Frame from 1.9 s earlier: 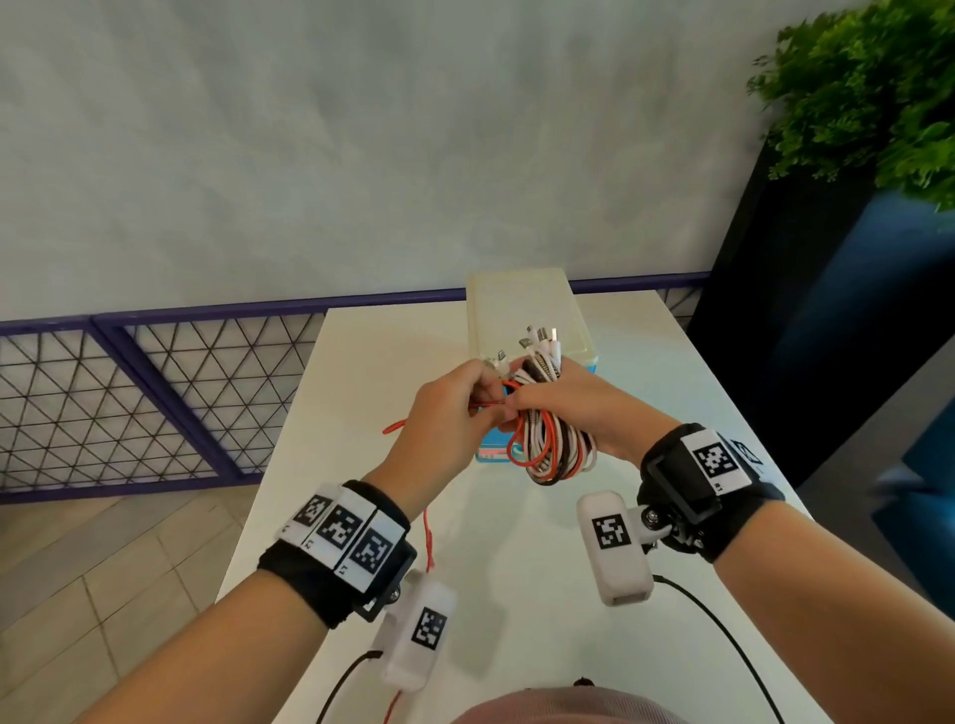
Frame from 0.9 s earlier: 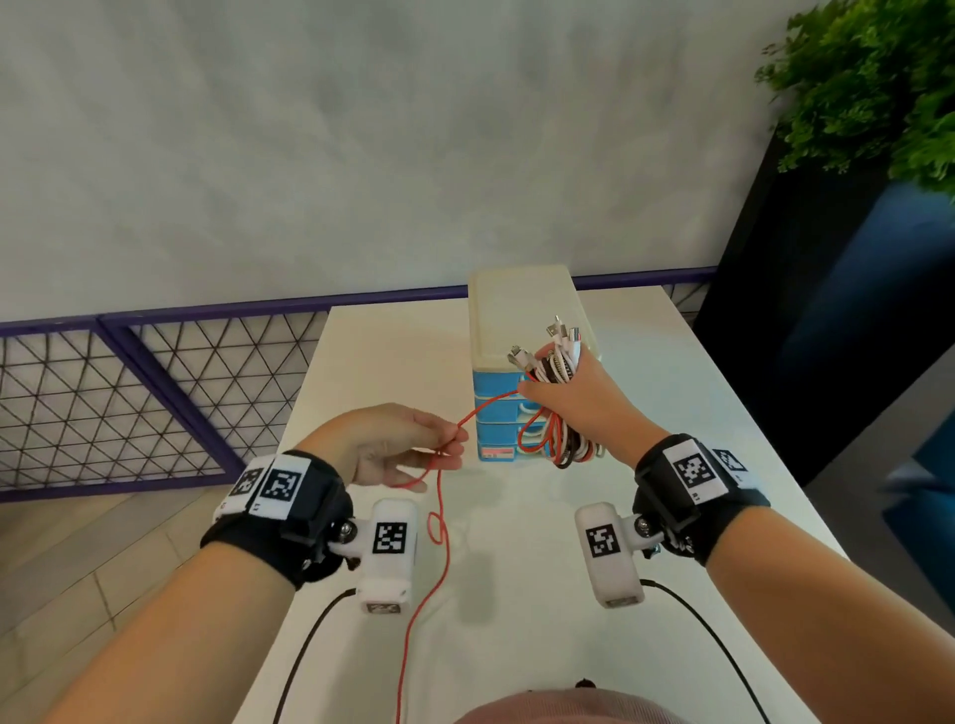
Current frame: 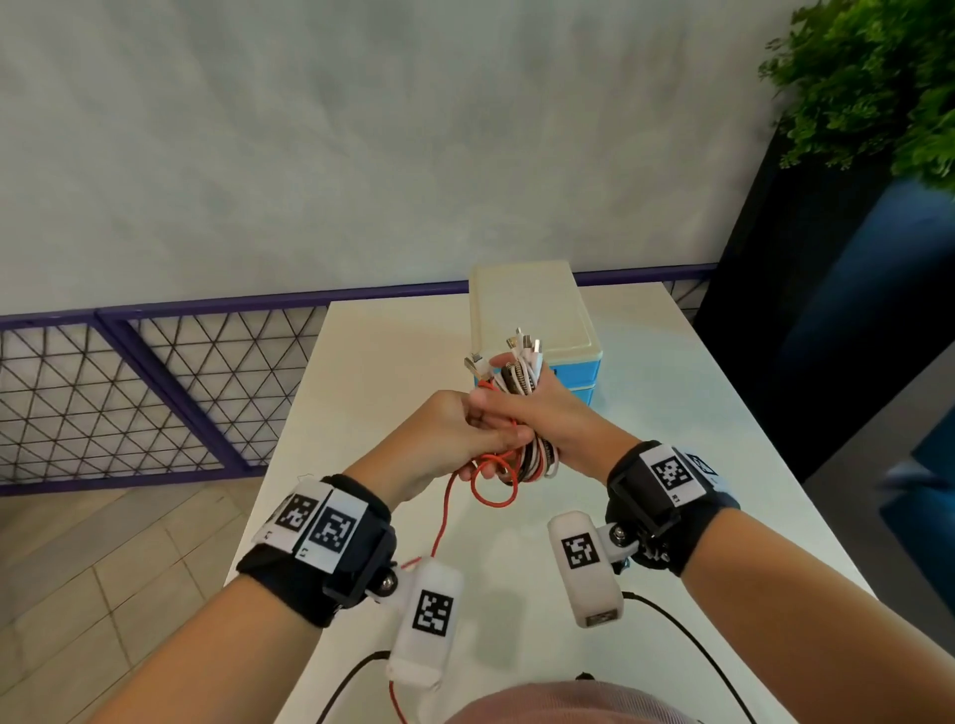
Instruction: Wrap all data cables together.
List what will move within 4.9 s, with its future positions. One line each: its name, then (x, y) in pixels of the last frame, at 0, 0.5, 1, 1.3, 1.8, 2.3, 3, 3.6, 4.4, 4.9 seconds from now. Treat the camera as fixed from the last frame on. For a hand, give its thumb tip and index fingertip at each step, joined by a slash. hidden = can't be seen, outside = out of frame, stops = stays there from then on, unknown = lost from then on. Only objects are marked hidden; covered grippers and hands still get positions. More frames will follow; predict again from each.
bundle of red, white and black data cables: (516, 412) (576, 372) (601, 348) (611, 332) (561, 357) (556, 394) (560, 399) (535, 409) (589, 357) (554, 374)
left hand: (530, 428)/(517, 435) (476, 418)/(476, 418) (471, 456)/(477, 456) (453, 472)/(429, 468) (504, 422)/(518, 456) (476, 408)/(476, 422) (459, 397)/(472, 417) (528, 419)/(524, 435) (465, 470)/(468, 474) (477, 472)/(477, 472)
right hand: (463, 392)/(481, 373) (559, 350)/(570, 336) (585, 324)/(601, 315) (596, 309)/(601, 303) (543, 331)/(548, 323) (519, 384)/(518, 363) (521, 376)/(530, 361) (489, 390)/(503, 358) (576, 337)/(586, 322) (523, 358)/(529, 333)

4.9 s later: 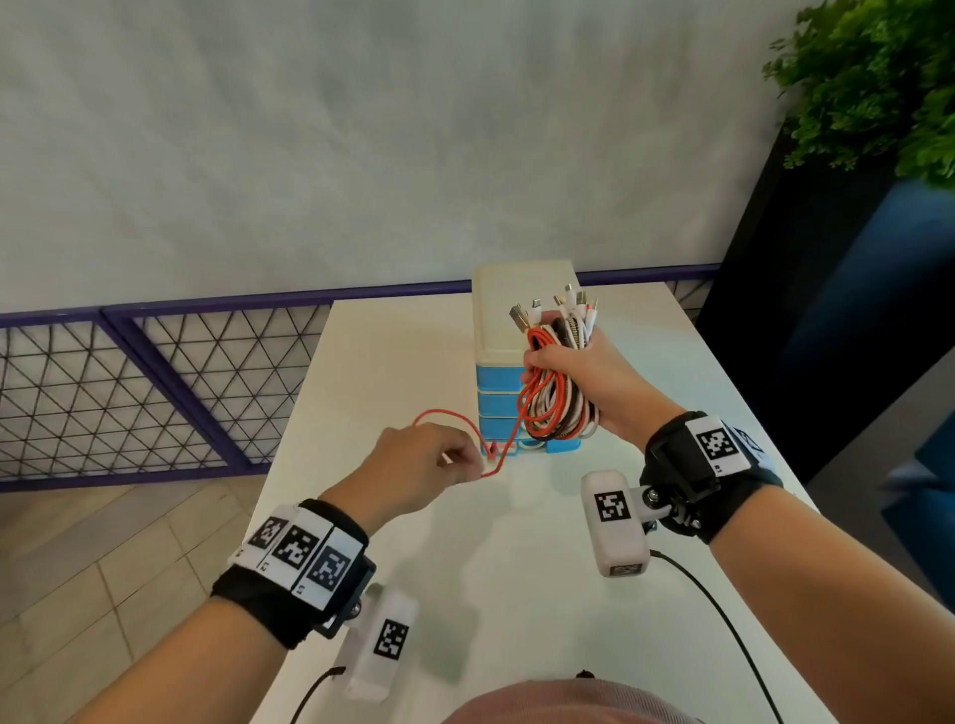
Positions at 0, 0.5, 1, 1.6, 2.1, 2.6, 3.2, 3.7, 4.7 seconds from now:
bundle of red, white and black data cables: (557, 373) (568, 368) (541, 405) (525, 448) (566, 402) (537, 407) (604, 358) (542, 427) (522, 422)
left hand: (479, 470)/(479, 470) (502, 444)/(517, 468) (507, 460)/(498, 458) (526, 474)/(482, 387) (437, 401)/(450, 432) (522, 412)/(523, 431) (481, 469)/(480, 497) (495, 429)/(498, 428) (497, 441)/(492, 433)
right hand: (525, 357)/(532, 333) (540, 351)/(557, 327) (504, 397)/(498, 363) (475, 448)/(467, 416) (530, 392)/(532, 367) (516, 357)/(502, 383) (576, 343)/(587, 324) (498, 428)/(495, 388) (473, 395)/(486, 377)

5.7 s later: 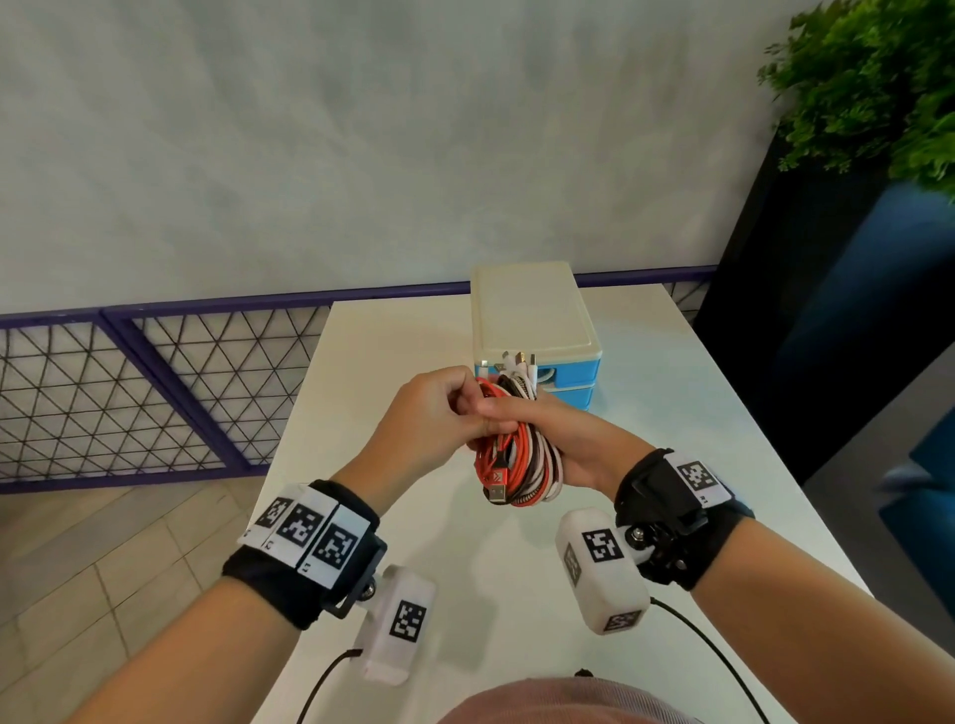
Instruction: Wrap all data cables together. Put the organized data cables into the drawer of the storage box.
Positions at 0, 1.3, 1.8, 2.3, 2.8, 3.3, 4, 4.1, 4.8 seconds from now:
bundle of red, white and black data cables: (515, 437) (514, 485) (509, 463) (513, 470) (491, 445) (504, 501) (535, 410) (535, 407) (570, 396)
blue plastic top drawer: (540, 375) (540, 375) (540, 375) (540, 375) (540, 375) (540, 375) (541, 368) (542, 373) (551, 430)
left hand: (512, 422)/(480, 414) (479, 478)/(483, 444) (486, 459)/(483, 427) (500, 476)/(501, 438) (476, 480)/(476, 463) (500, 528)/(501, 523) (502, 357)/(511, 352) (496, 350)/(508, 350) (516, 458)/(519, 362)
right hand: (471, 406)/(459, 403) (459, 484)/(469, 478) (500, 484)/(504, 458) (491, 487)/(488, 470) (487, 501)/(490, 413) (537, 516)/(513, 481) (550, 425)/(537, 380) (555, 429)/(542, 389) (598, 430)/(604, 407)

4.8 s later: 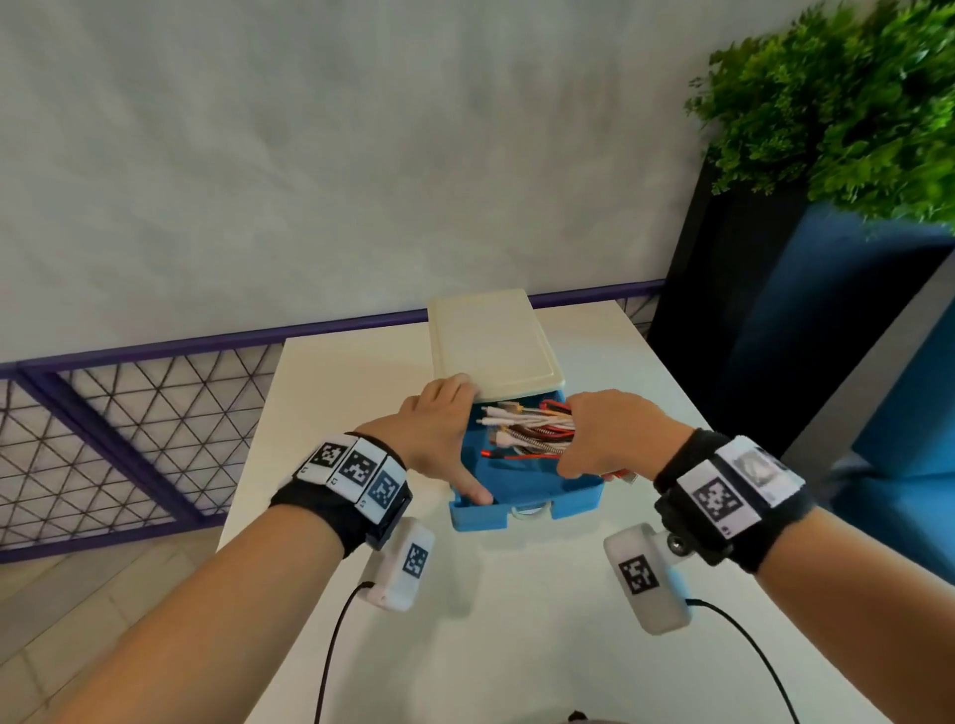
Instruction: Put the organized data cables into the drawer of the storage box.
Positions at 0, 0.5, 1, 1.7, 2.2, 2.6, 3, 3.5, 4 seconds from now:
bundle of red, white and black data cables: (537, 431) (500, 425) (504, 436) (503, 437) (513, 435) (512, 435) (499, 424) (492, 420) (501, 420)
blue plastic top drawer: (521, 469) (512, 471) (512, 471) (512, 471) (512, 471) (513, 466) (509, 449) (507, 445) (511, 438)
left hand: (488, 502)/(483, 399) (496, 494)/(506, 399) (503, 485)/(509, 407) (503, 494)/(497, 408) (523, 513)/(495, 384) (518, 512)/(486, 388) (519, 474)/(494, 399) (514, 468)/(488, 402) (511, 451)/(488, 399)
right hand: (568, 465)/(572, 440) (518, 435)/(526, 425) (511, 471)/(514, 399) (505, 465)/(497, 406) (520, 474)/(487, 445) (512, 469)/(485, 442) (509, 449)/(486, 431) (477, 439)/(494, 354) (499, 405)/(502, 362)

